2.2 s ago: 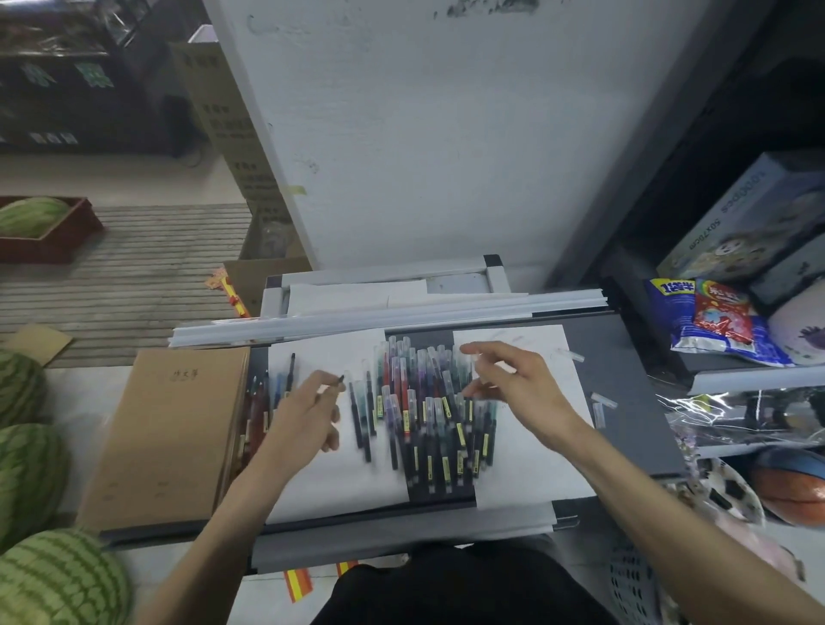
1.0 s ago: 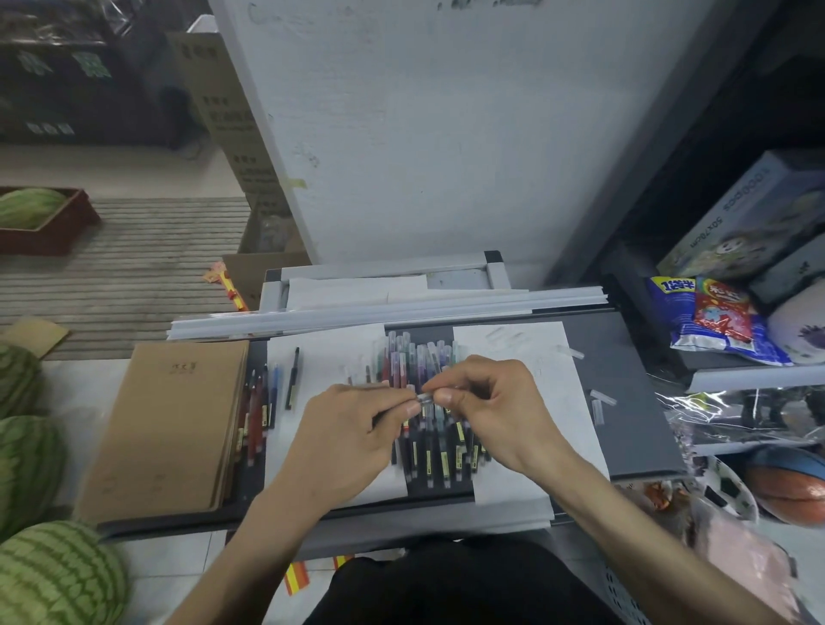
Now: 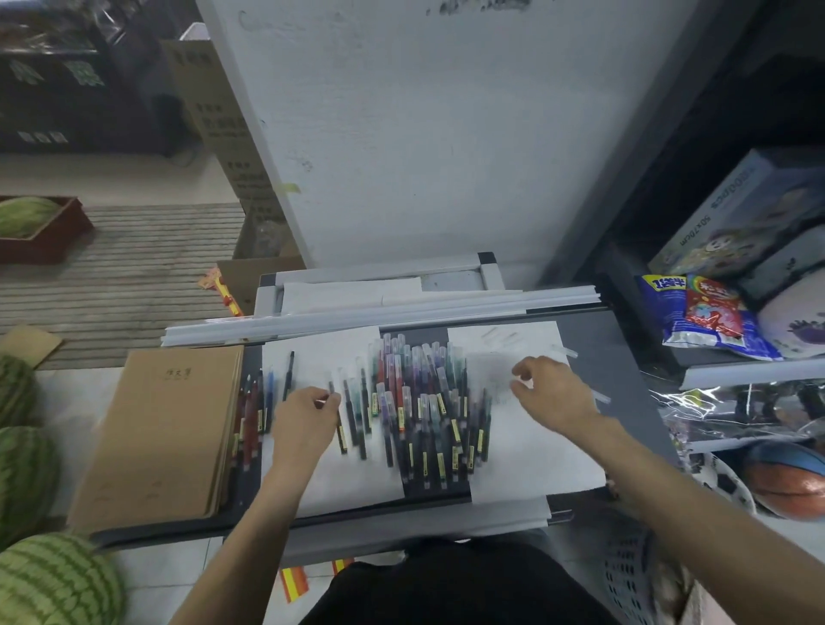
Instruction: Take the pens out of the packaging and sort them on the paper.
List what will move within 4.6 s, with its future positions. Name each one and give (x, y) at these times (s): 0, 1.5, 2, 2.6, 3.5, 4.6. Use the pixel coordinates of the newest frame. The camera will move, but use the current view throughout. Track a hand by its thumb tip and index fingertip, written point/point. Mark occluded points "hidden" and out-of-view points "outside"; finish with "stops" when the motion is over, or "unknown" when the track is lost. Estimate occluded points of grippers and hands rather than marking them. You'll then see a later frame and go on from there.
black pen: (289, 376) (295, 367) (358, 384) (394, 420) (424, 408) (514, 400)
clear pen cap: hidden (499, 361) (478, 374) (472, 392) (464, 373) (511, 366)
left hand: (332, 392)/(330, 401) (285, 379)/(282, 385) (353, 377)/(371, 396) (427, 406)/(430, 423) (439, 388)/(436, 437) (268, 402)/(259, 413)
right hand: (515, 381)/(514, 373) (501, 363)/(500, 367) (496, 376)/(471, 377) (487, 387)/(475, 397) (440, 376)/(443, 406) (507, 375)/(519, 399)

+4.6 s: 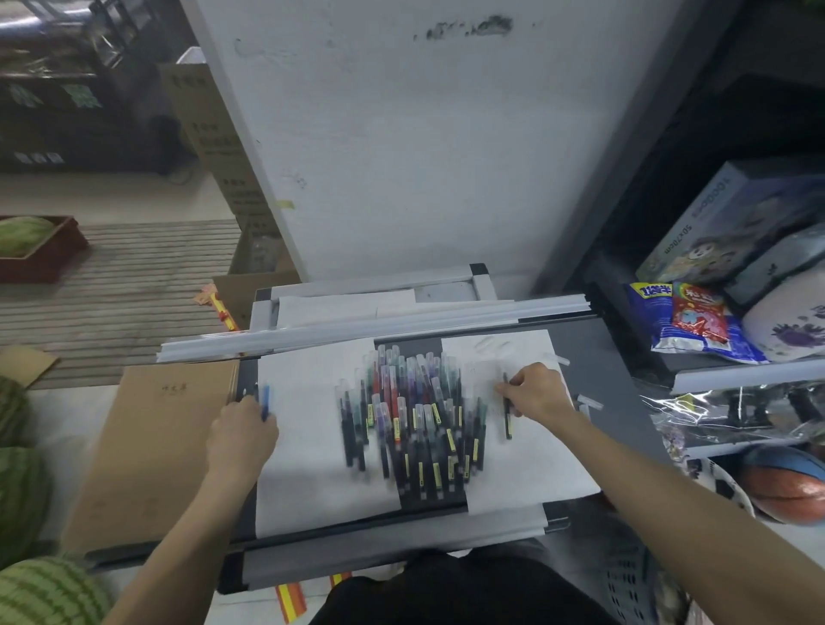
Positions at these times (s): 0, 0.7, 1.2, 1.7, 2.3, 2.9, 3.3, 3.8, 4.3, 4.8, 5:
black pen: (507, 407) (492, 413) stops
blue pen: (264, 402) (273, 399) (328, 412) (351, 401) (402, 399) (410, 427) (414, 412) (469, 423) (500, 421) stops
black pen: (258, 415) (258, 415) (258, 415) (258, 415) (258, 415) (258, 415) (258, 415) (258, 415) (261, 407) (280, 406) (302, 413)
clear pen cap: hidden hidden hidden (504, 355) (479, 376) (469, 402) (477, 379) (495, 375) (507, 386) stops
left hand: (264, 416)/(255, 427) (274, 416)/(266, 428) (327, 412)/(326, 424) (355, 401)/(358, 419) (409, 398)/(419, 400) (424, 412)/(423, 437) (437, 399)/(439, 424) (306, 412)/(313, 414) (261, 422)/(257, 426) (283, 423)/(278, 429) (301, 423)/(299, 432)
right hand: (501, 384)/(513, 407) (505, 378)/(517, 396) (522, 355)/(507, 342) (482, 349)/(487, 345) (468, 383)/(465, 367) (455, 408)/(450, 404) (453, 394)/(446, 391) (484, 383)/(485, 405) (497, 388)/(512, 414) (555, 377)/(550, 384) (569, 368)/(563, 358)

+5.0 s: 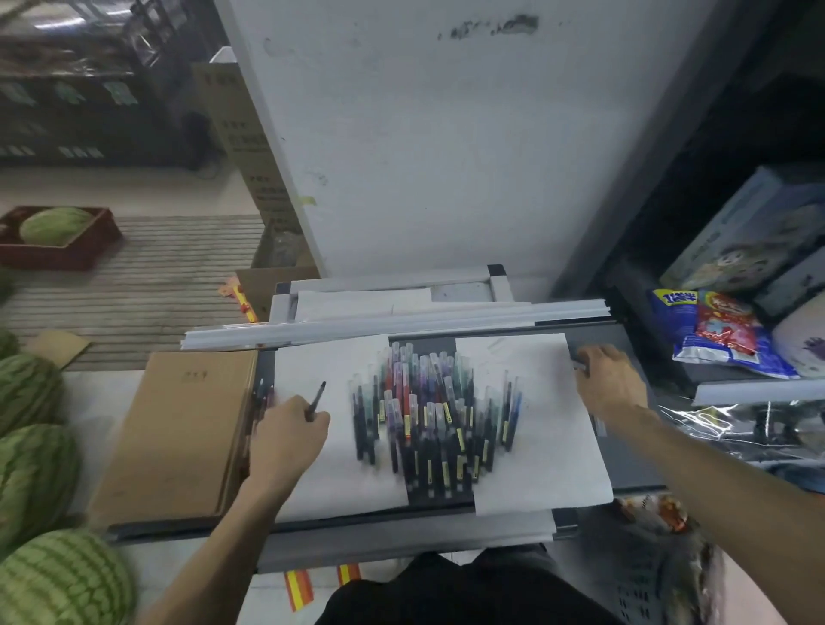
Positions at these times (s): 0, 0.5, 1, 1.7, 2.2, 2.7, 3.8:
black pen: (314, 403) (359, 389) (411, 364) (444, 379) (454, 388) (496, 412) (515, 429)
red pen: (268, 422) (268, 422) (268, 422) (268, 422) (268, 422) hidden (286, 397)
clear pen cap: (579, 365) (564, 360) (495, 348) (484, 373) (494, 373) (518, 368) (519, 389)
left hand: (314, 414)/(311, 423) (354, 398)/(349, 418) (404, 378)/(422, 372) (430, 382)/(445, 369) (450, 396)/(466, 401) (316, 408)/(323, 400) (282, 414)/(281, 422)
right hand: (585, 374)/(579, 363) (561, 358)/(560, 368) (488, 353)/(478, 349) (475, 378)/(465, 379) (470, 382)/(468, 391) (502, 380)/(509, 398) (573, 398)/(572, 402)

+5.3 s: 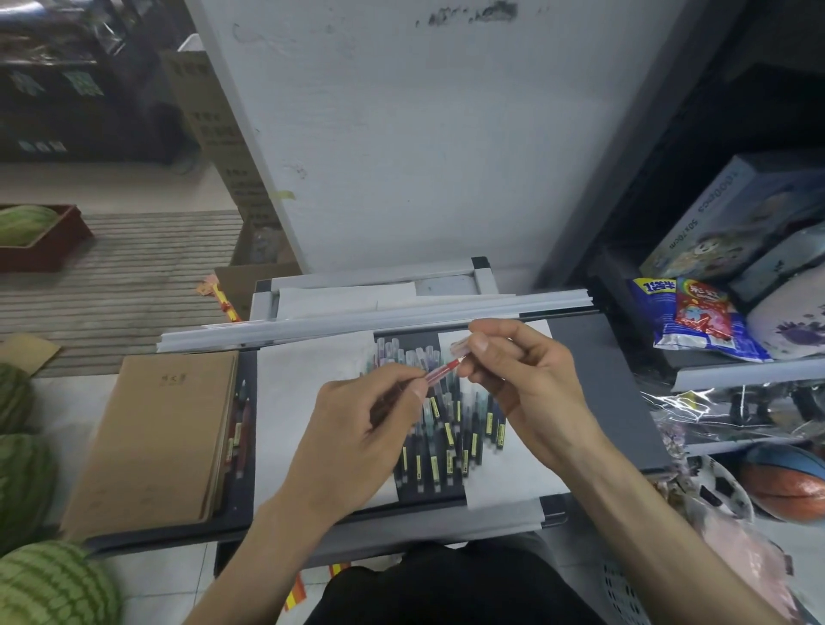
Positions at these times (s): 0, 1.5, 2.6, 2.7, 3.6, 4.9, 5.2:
red pen: (423, 383) (413, 382) (502, 418) stops
red pen: (244, 441) (244, 441) (255, 403) (256, 405) (354, 396) (398, 402) (403, 388)
clear pen cap: (463, 345) (443, 355) (506, 384) (506, 386) (506, 386) hidden hidden
clear pen cap: (582, 410) (582, 410) (582, 410) (576, 406) (527, 377) (428, 382) (440, 361)
left hand: (418, 385)/(433, 387) (416, 387)/(431, 390) (252, 413)/(248, 423) (252, 418)/(248, 427) (354, 393)/(360, 403) (395, 398)/(404, 415) (412, 386)/(429, 392)
right hand: (477, 344)/(470, 332) (438, 371)/(433, 370) (506, 377)/(515, 392) (522, 380)/(527, 392) (523, 380)/(522, 380) (433, 383)/(434, 384) (429, 379)/(426, 379)

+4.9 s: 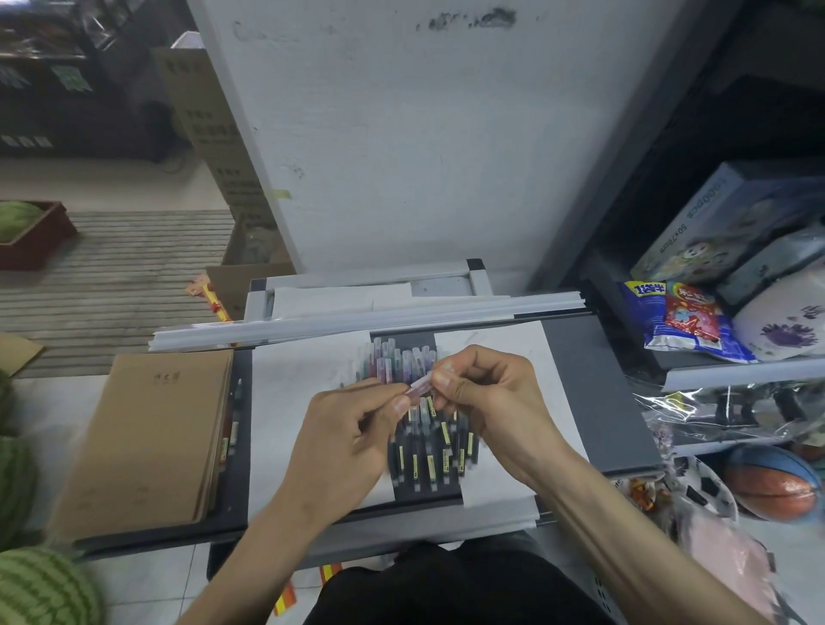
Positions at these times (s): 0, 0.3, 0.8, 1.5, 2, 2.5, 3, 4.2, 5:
red pen: (402, 397) (406, 383) (476, 395) (526, 418) (510, 418) stops
green pen: (235, 415) (235, 415) (235, 415) (239, 385) (255, 397) (244, 396) (276, 381) (382, 375) (407, 379)
clear pen cap: (432, 378) (444, 357) (506, 346) (533, 386) (515, 390) hidden hidden hidden hidden
clear pen cap: hidden hidden hidden hidden hidden hidden (487, 333) (455, 369) (457, 374)
left hand: (397, 394)/(406, 411) (414, 382)/(430, 389) (377, 405)/(379, 419) (238, 421)/(236, 416) (241, 416)/(239, 420) (244, 409)/(240, 422) (275, 390)/(277, 391) (382, 381)/(391, 378) (419, 383)/(429, 395)
right hand: (435, 380)/(436, 381) (431, 375)/(428, 375) (498, 353)/(493, 365) (527, 386)/(534, 402) (510, 350)/(513, 347) (483, 334)/(492, 335) (496, 342)/(495, 346) (461, 368)/(462, 365) (441, 392)/(441, 378)

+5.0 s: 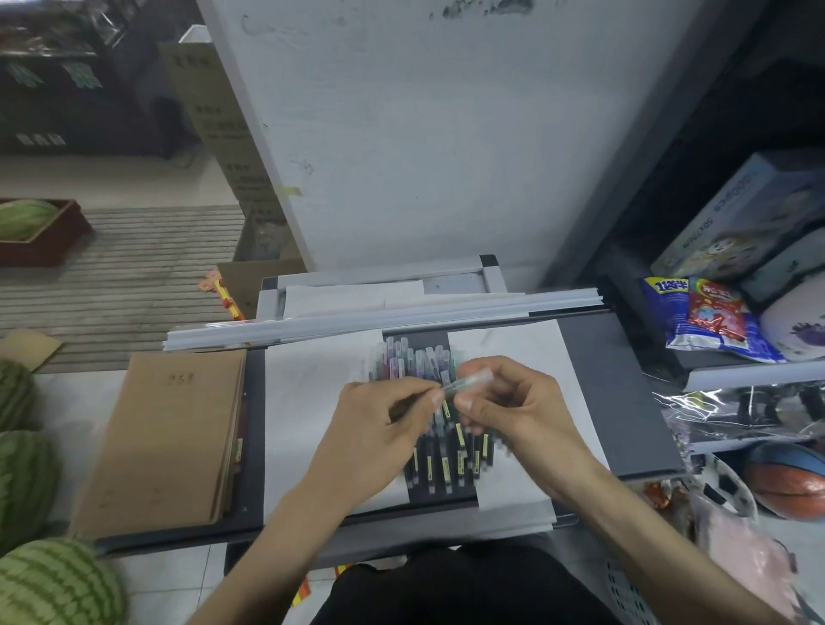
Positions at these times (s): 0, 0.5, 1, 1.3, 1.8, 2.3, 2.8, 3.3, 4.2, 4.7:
green pen: (428, 396) (497, 405) (534, 418) stops
red pen: (239, 442) (239, 442) (248, 431) (252, 425) (258, 419) (269, 404) (356, 386) (415, 390) (480, 403) (554, 424)
clear pen cap: (474, 380) (523, 361) (538, 384) (536, 383) hidden hidden hidden hidden hidden hidden
clear pen cap: hidden hidden hidden hidden hidden (492, 337) (460, 329) (450, 376) (504, 390) (552, 391)
left hand: (436, 390)/(446, 402) (372, 415)/(382, 408) (243, 440)/(245, 442) (243, 443)/(241, 445) (260, 414)/(250, 453) (268, 417)/(267, 432) (361, 386)/(369, 400) (403, 398)/(415, 399) (472, 412)/(480, 421) (424, 414)/(429, 406)
right hand: (459, 399)/(458, 384) (511, 378)/(510, 385) (537, 389)/(542, 399) (537, 386)/(544, 396) (510, 343)/(492, 325) (500, 340)/(494, 329) (466, 334)/(461, 335) (461, 372)/(454, 368) (486, 394)/(478, 413) (543, 387)/(560, 414)

